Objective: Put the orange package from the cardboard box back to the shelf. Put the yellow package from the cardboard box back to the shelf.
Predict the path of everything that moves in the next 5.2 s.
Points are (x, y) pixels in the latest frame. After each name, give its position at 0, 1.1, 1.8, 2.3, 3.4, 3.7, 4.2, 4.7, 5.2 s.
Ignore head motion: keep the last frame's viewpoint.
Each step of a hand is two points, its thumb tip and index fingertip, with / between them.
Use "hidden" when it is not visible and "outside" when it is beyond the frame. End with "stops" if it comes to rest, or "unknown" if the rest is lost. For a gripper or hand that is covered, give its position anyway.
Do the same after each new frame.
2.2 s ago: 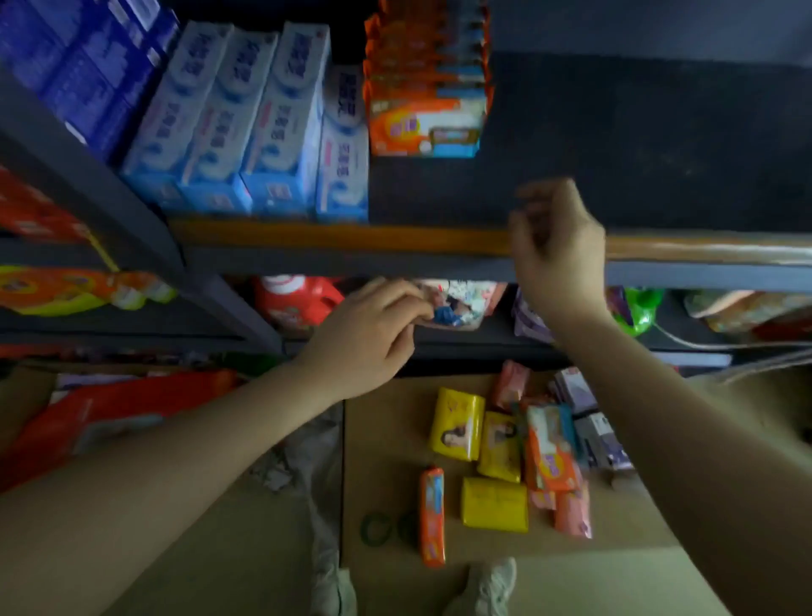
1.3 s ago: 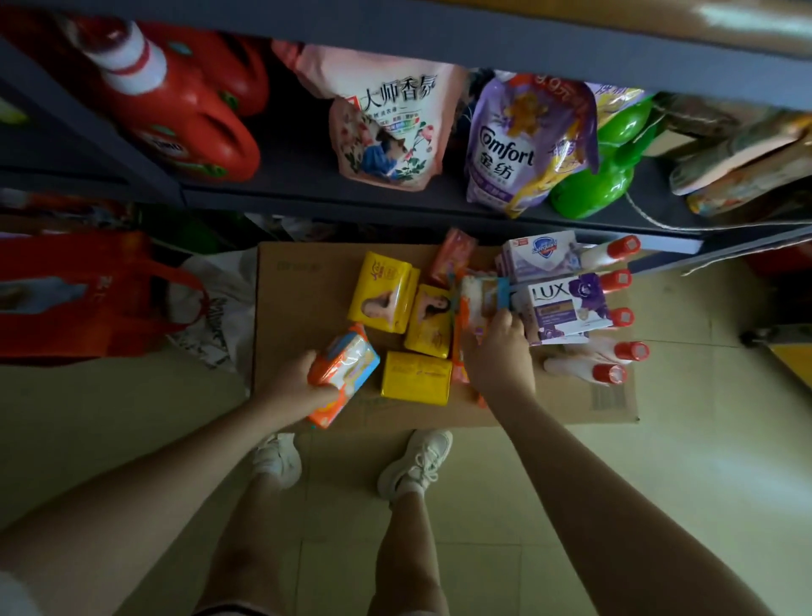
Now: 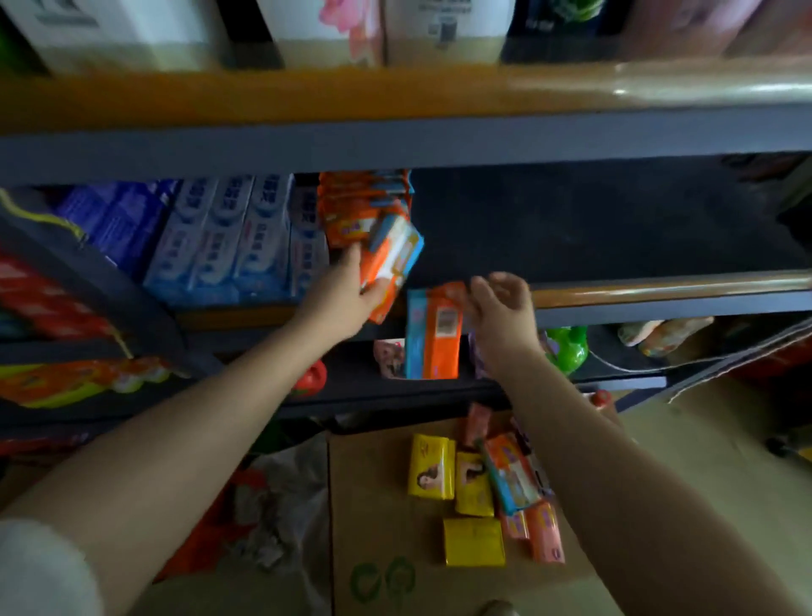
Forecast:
orange and blue soap package: (391, 260) (386, 244) (386, 244) (386, 244) (386, 244) (386, 244) (386, 244) (386, 244) hidden
orange and blue soap package: (434, 333) (329, 465) (342, 471) (343, 472) (402, 371) (375, 329) (389, 264) (377, 260) (374, 250)
yellow soap package: (431, 466) (431, 466) (396, 513) (405, 472) (425, 453) (473, 334) (478, 256) (451, 255) (473, 223)
left hand: (388, 280)/(364, 244) (323, 375)/(335, 359) (365, 477)/(339, 482) (339, 464)/(341, 457) (399, 394)/(391, 364) (362, 331)/(355, 290) (375, 270)/(375, 239) (347, 263)/(353, 214) (424, 257)/(431, 217)
right hand: (467, 290)/(484, 283) (409, 382)/(406, 374) (394, 531)/(391, 472) (406, 472)/(408, 452) (427, 449)/(421, 408) (480, 351)/(497, 313) (486, 254)/(496, 242) (456, 262)/(467, 232) (488, 225)/(498, 195)

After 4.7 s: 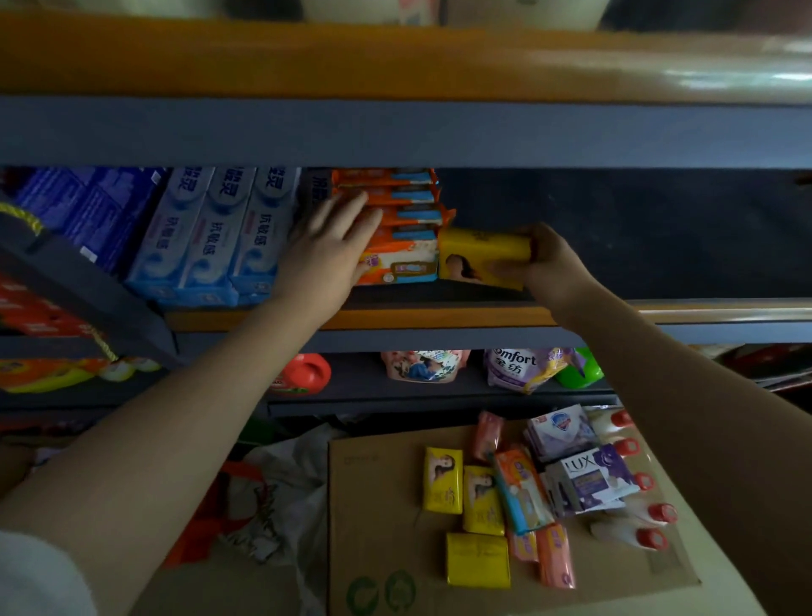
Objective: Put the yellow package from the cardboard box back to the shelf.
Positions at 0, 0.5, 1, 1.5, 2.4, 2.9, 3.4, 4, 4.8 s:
yellow soap package: (483, 258) (506, 221) (473, 144) (484, 133) stops
yellow soap package: (443, 480) (443, 480) (443, 480) (443, 480) (447, 480) (414, 497) (375, 501) (393, 470) (526, 206)
yellow soap package: (482, 499) (482, 499) (482, 499) (482, 499) (482, 499) (482, 499) (444, 477) (437, 480) (613, 230)
left hand: (362, 259)/(372, 203) (449, 256)/(460, 211) (446, 243)/(435, 218) (450, 248)/(444, 218) (453, 500)/(431, 463) (430, 501)/(403, 461) (378, 493)/(363, 474) (387, 475)/(382, 441) (537, 186)/(513, 188)
right hand: (487, 265)/(500, 230) (522, 223)/(535, 189) (498, 142)/(506, 115) (515, 176)/(518, 160) (512, 509)/(506, 492) (498, 528)/(493, 514) (440, 486)/(473, 483) (420, 488)/(439, 472) (607, 239)/(609, 212)

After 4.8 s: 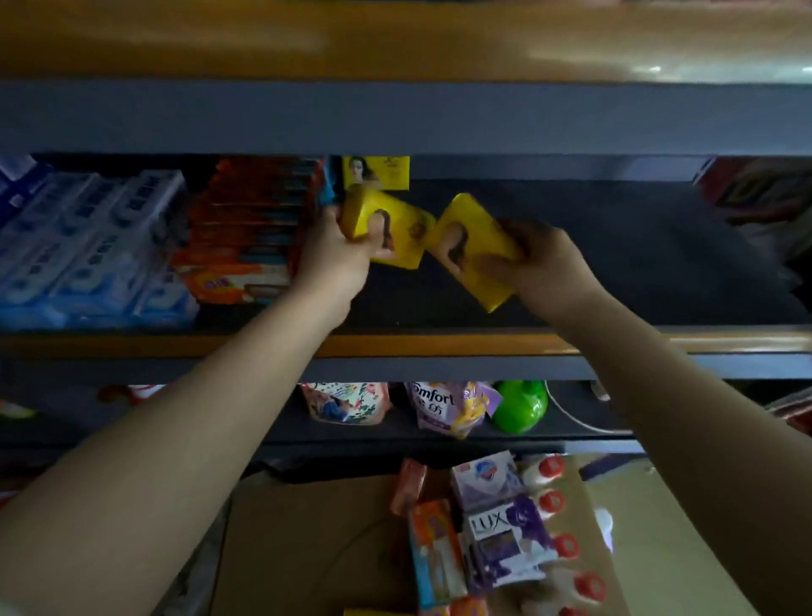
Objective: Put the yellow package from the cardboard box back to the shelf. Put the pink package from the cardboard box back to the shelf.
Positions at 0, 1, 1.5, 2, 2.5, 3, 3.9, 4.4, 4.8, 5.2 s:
orange and blue soap package: (436, 552) (436, 552) (436, 552) (436, 552) (436, 552) (436, 552) (427, 528) (392, 498) (443, 388) (477, 284)
yellow soap package: (388, 227) (373, 165) (373, 165) (373, 165) (373, 165) hidden hidden hidden hidden hidden
yellow soap package: (475, 250) (391, 187) (379, 198) (369, 199) (369, 199) (369, 199) (369, 199) (369, 199) (369, 199) hidden
yellow soap package: outside outside outside outside outside outside (291, 551) (264, 499) (335, 294) (395, 227)
left hand: (388, 205)/(371, 208) (366, 205)/(376, 197) (359, 257)/(368, 248) (337, 264)/(347, 257) (351, 504)/(369, 501) outside/(389, 595) (300, 559)/(309, 522) (249, 543)/(284, 488) (333, 333)/(327, 278) (381, 237)/(368, 198)
right hand: (472, 261)/(481, 234) (398, 194)/(423, 164) (391, 201)/(417, 195) (396, 198)/(426, 205) (435, 428)/(442, 434) (451, 550)/(454, 553) (404, 555)/(450, 510) (375, 487)/(401, 462) (438, 385)/(432, 375) (461, 290)/(485, 262)

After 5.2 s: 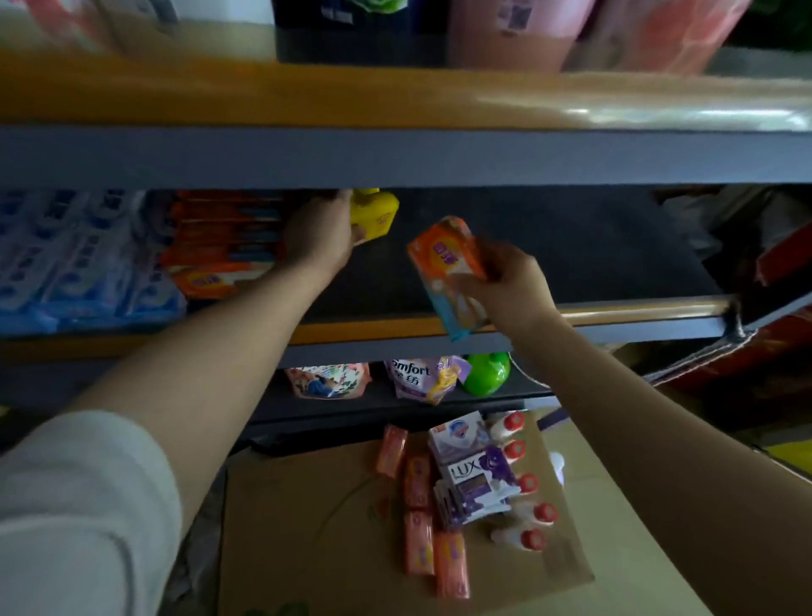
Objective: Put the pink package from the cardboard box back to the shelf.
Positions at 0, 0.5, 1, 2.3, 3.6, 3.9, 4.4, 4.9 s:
orange and blue soap package: (450, 273) (395, 266) (244, 293) hidden hidden (210, 304) stops
yellow soap package: (370, 216) (360, 218) (353, 205) stops
pink soap package: (392, 451) (392, 451) (392, 451) (392, 447) (330, 474) (315, 455) (358, 269) (350, 237)
pink soap package: (417, 481) (417, 481) (417, 481) (417, 481) (368, 492) (386, 468) (458, 336) (427, 262)
left hand: (359, 228)/(344, 190) (317, 199)/(318, 212) (170, 281)/(198, 247) (393, 466)/(379, 443) (311, 449)/(333, 452) (303, 464)/(320, 431) (349, 279)/(346, 235) (318, 220)/(327, 190)
right hand: (437, 280)/(456, 253) (400, 271)/(397, 222) (261, 312)/(262, 267) (421, 509)/(421, 497) (361, 500)/(375, 478) (387, 475)/(383, 438) (453, 330)/(467, 282) (423, 260)/(432, 226)

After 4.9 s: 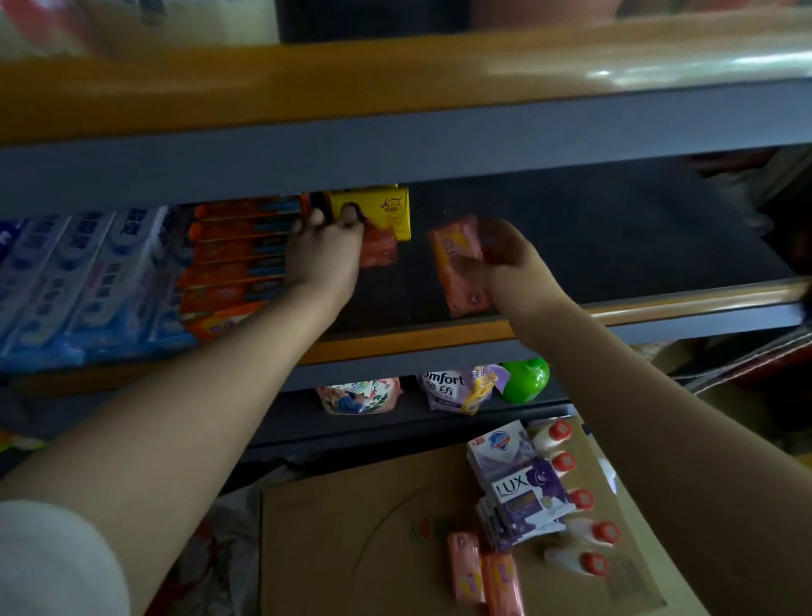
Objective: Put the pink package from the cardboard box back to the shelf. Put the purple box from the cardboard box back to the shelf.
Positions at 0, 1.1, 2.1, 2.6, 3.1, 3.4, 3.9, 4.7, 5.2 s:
pink soap package: (459, 265) (369, 253) stops
pink soap package: (466, 566) (466, 566) (444, 572) (411, 537) (364, 310) (387, 285) (382, 276) (367, 276) (367, 276)
pink soap package: (502, 586) (502, 586) (503, 587) (462, 582) (479, 424) (479, 324) (424, 293) (359, 306) (359, 306)
left hand: (338, 231)/(345, 199) (391, 406)/(401, 401) (459, 589)/(439, 565) (393, 506)/(418, 531) (358, 334)/(345, 276) (371, 299)/(364, 258) (364, 284)/(359, 250) (346, 424)/(361, 403) (498, 536)/(474, 468)
right hand: (453, 264)/(459, 227) (465, 327)/(464, 321) (503, 585)/(513, 586) (452, 592)/(451, 572) (474, 442)/(467, 395) (470, 340)/(473, 288) (441, 299)/(428, 256) (491, 357)/(492, 331) (576, 489)/(559, 454)

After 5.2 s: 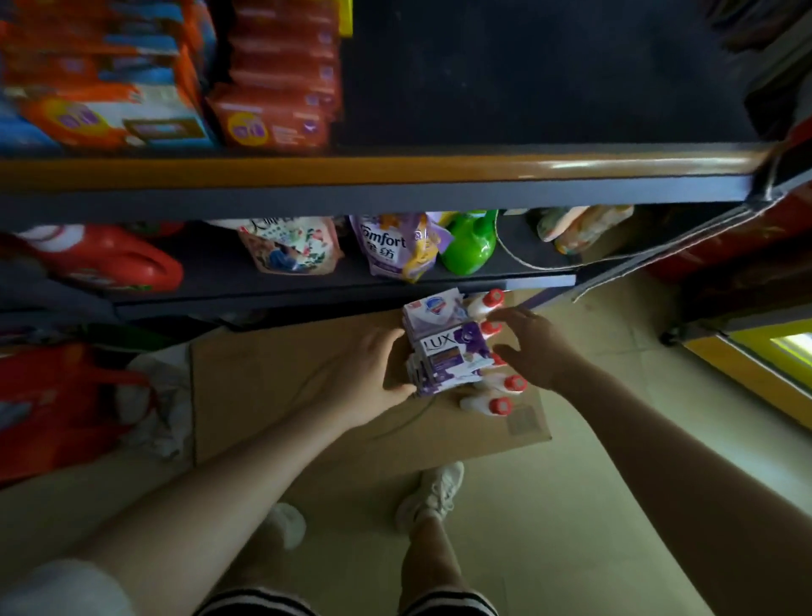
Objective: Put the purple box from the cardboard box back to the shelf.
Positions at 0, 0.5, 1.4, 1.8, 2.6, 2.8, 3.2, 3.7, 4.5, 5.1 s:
light purple Safeguard soap box: (434, 310) (434, 310) (429, 313) (411, 266) (424, 46) (409, 11) outside outside outside hidden
purple and white LUX soap box: (454, 351) (454, 351) (449, 359) (526, 258) (515, 60) (488, 11) outside outside outside hidden
left hand: (416, 380)/(401, 323) (449, 374)/(443, 325) (416, 334)/(406, 298) (397, 304)/(378, 241) (408, 57)/(396, 0) (370, 9)/outside outside (382, 34)/(373, 6) (424, 352)/(422, 316) (423, 341)/(412, 301)
right hand: (495, 345)/(486, 315) (504, 320)/(489, 310) (458, 382)/(448, 321) (517, 306)/(545, 235) (530, 84)/(543, 24) (510, 33)/outside outside (485, 23)/outside (485, 323)/(478, 313) (454, 378)/(444, 319)

